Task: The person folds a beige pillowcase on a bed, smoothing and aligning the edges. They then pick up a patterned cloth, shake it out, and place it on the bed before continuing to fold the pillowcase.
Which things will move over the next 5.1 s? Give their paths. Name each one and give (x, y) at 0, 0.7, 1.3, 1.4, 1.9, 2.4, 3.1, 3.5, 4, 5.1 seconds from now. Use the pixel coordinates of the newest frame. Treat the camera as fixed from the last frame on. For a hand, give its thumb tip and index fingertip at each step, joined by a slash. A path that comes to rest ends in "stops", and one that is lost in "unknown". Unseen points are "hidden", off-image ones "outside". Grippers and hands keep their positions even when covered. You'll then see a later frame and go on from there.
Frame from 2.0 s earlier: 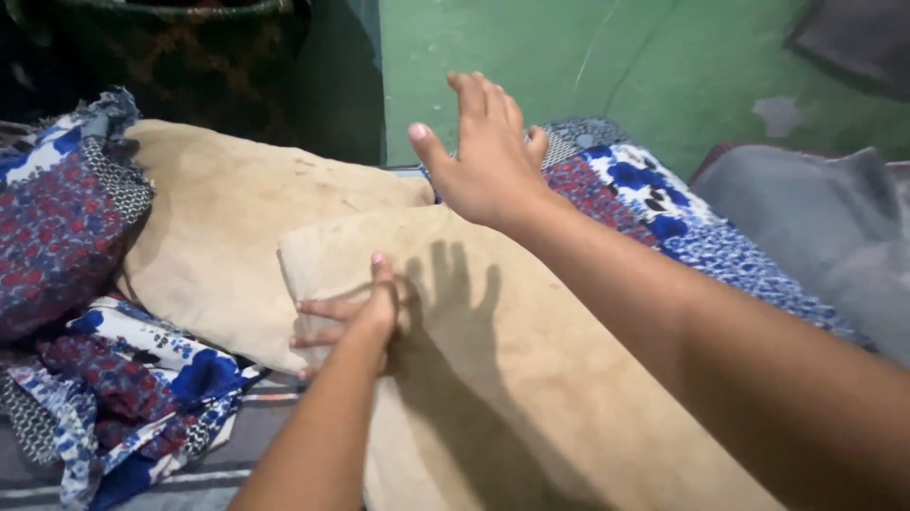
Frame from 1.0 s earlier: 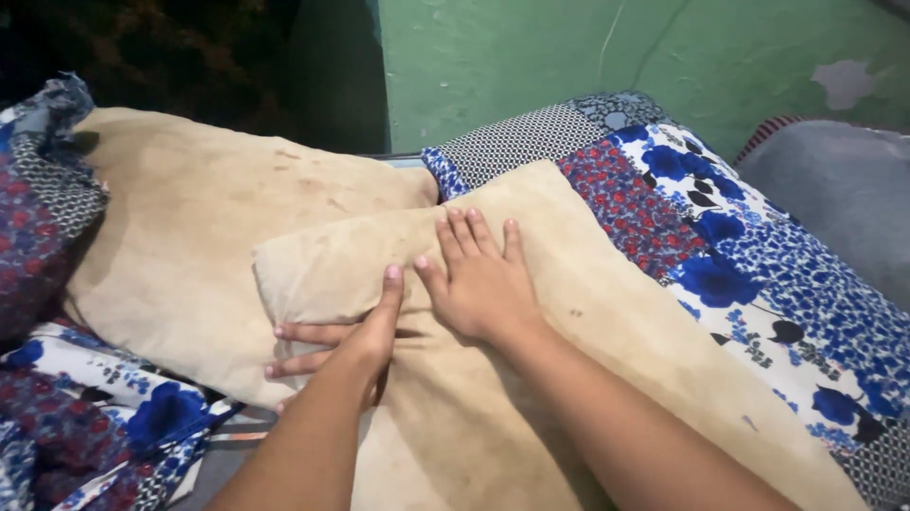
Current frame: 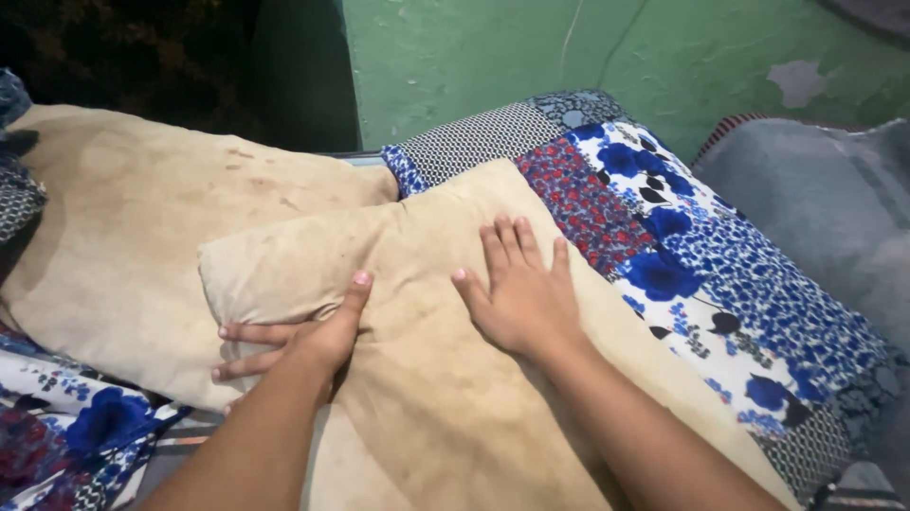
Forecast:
beige pillow: (476, 397) (488, 408) (485, 416) (483, 417) (518, 474) outside (500, 472) (490, 449) (516, 473) (405, 420)
left hand: (368, 275)/(215, 335) (365, 277)/(214, 329) (374, 432)/(322, 400) (382, 464)/(334, 419) (439, 450)/(384, 410) (452, 473)/(395, 410) (587, 509)/(480, 398) (582, 483)/(481, 376) (494, 466)/(431, 419) (438, 422)/(373, 321)
right hand: (455, 264)/(487, 206) (437, 326)/(474, 260) (469, 463)/(496, 381) outside/(513, 429) outside/(572, 476) outside/(606, 397) outside/(576, 401) outside/(567, 343) (606, 480)/(633, 468) (445, 395)/(446, 323)

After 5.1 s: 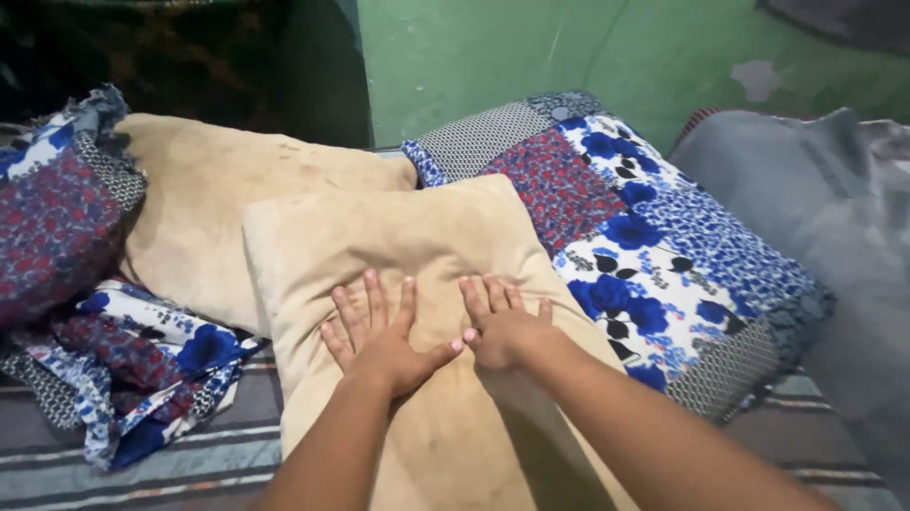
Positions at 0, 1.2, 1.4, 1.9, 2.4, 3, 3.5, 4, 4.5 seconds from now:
beige pillow: (434, 362) (442, 374) (471, 328) (536, 287) (521, 294) (517, 298) (513, 292) outside hidden
left hand: (465, 351)/(407, 277) (391, 452)/(385, 400) (395, 328)/(395, 309) (477, 138)/(438, 66) (447, 387)/(418, 315) (342, 426)/(324, 418) (365, 386)/(364, 399) outside outside
right hand: (467, 335)/(466, 280) (517, 449)/(523, 356) (581, 362)/(573, 294) (615, 164)/(643, 111) (542, 310)/(486, 343) (444, 408)/(432, 402) outside/(515, 469) outside unknown

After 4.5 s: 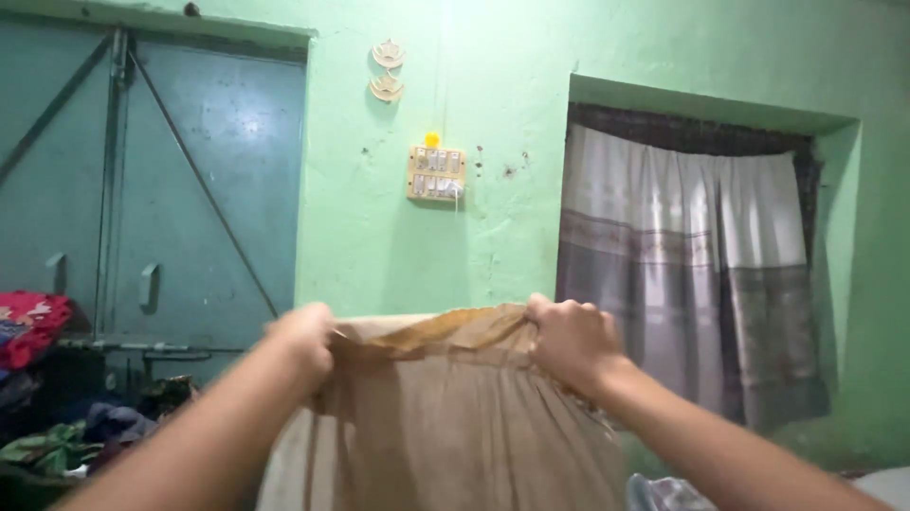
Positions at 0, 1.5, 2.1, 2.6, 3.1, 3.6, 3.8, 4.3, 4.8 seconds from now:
beige pillow: (448, 419) outside outside outside outside outside outside outside outside
left hand: (332, 324)/(329, 331) (282, 492)/outside outside outside outside outside outside outside outside
right hand: (538, 323)/(535, 313) (429, 472)/(437, 451) outside outside outside outside outside outside outside

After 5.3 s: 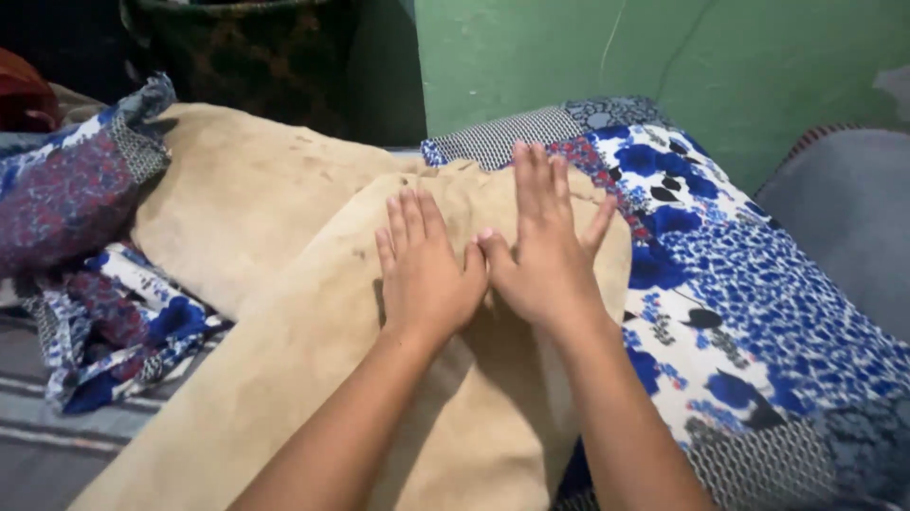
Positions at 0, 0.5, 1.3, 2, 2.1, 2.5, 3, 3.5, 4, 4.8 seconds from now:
beige pillow: (405, 376) (427, 335) (427, 345) (410, 357) (400, 360) (386, 385) (398, 385) (425, 361) (417, 337) (460, 328)
left hand: (479, 240)/(417, 190) (437, 250)/(378, 209) (422, 118)/(342, 52) (442, 283)/(401, 252) (445, 312)/(399, 273) (453, 443)/(389, 357) (403, 360)/(333, 300) (367, 285)/(302, 289) (404, 208)/(311, 170) (220, 209)/(190, 217)
right hand: (489, 240)/(529, 160) (496, 240)/(513, 200) (488, 245)/(509, 205) (449, 237)/(468, 180) (476, 255)/(507, 201) (515, 368)/(577, 317) (526, 385)/(598, 343) (547, 321)/(563, 332) (610, 371)/(578, 331) (530, 413)/(527, 455)

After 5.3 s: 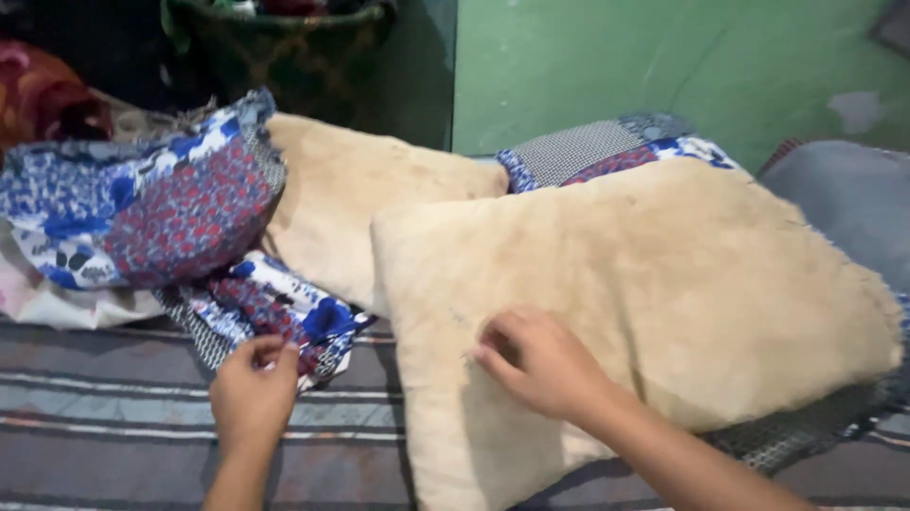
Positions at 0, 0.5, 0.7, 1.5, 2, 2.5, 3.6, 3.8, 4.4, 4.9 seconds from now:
blue floral patchwork pillowcase: (270, 312) (259, 327) (257, 328) (93, 11) (837, 98) (882, 240) (755, 207) (785, 201) (629, 176) (545, 202)
left hand: (293, 349)/(278, 347) (253, 336)/(248, 334) (250, 340)/(247, 338) (283, 81)/outside unknown
right hand: (480, 354)/(489, 346) (339, 356)/(337, 336) (312, 393)/(315, 349) outside unknown

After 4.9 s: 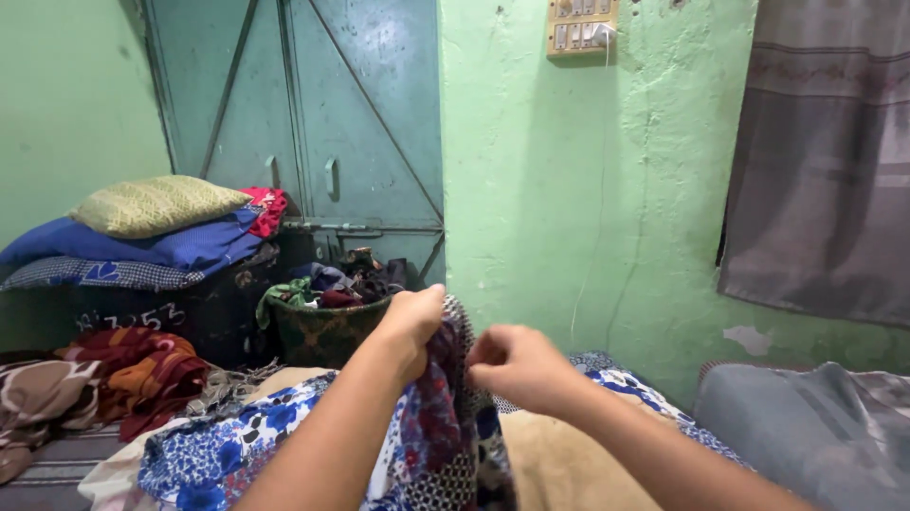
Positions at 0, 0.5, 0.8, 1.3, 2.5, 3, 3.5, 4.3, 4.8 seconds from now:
blue floral patchwork pillowcase: (444, 419) (512, 416) (509, 404) (556, 416) (511, 408) (519, 399) (545, 410) (539, 369) (511, 372)
left hand: (439, 291)/(444, 308) (471, 376)/(435, 366) (393, 409)/(380, 389) (529, 353)/(522, 352) (508, 355)/(465, 326) (443, 392)/(408, 354) (510, 320)/(507, 333) (489, 260)/(477, 281) (487, 295)/(464, 255)
right hand: (478, 381)/(481, 364) (497, 307)/(485, 329) (566, 275)/(550, 290) (535, 258)/(519, 290) (526, 283)/(531, 309) (589, 269)/(572, 289) (560, 283)/(566, 293) (552, 275)/(530, 293) (553, 252)/(534, 273)

